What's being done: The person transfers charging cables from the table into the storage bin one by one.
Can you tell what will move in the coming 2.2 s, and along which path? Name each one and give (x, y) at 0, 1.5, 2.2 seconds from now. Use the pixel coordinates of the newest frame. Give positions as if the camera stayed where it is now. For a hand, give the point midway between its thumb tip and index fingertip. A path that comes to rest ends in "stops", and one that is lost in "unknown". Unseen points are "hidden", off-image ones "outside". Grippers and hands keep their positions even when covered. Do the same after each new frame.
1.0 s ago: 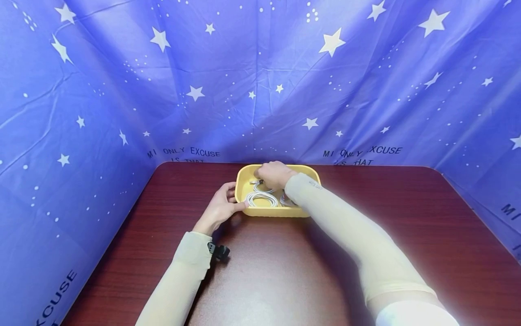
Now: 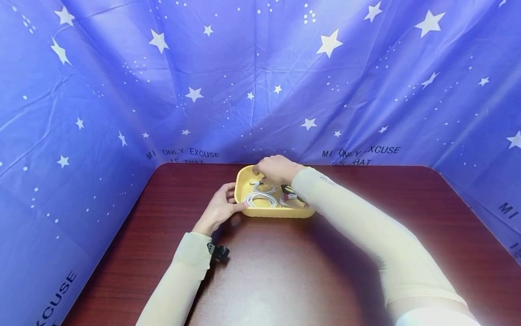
right hand: (265, 179) (275, 188) (289, 193)

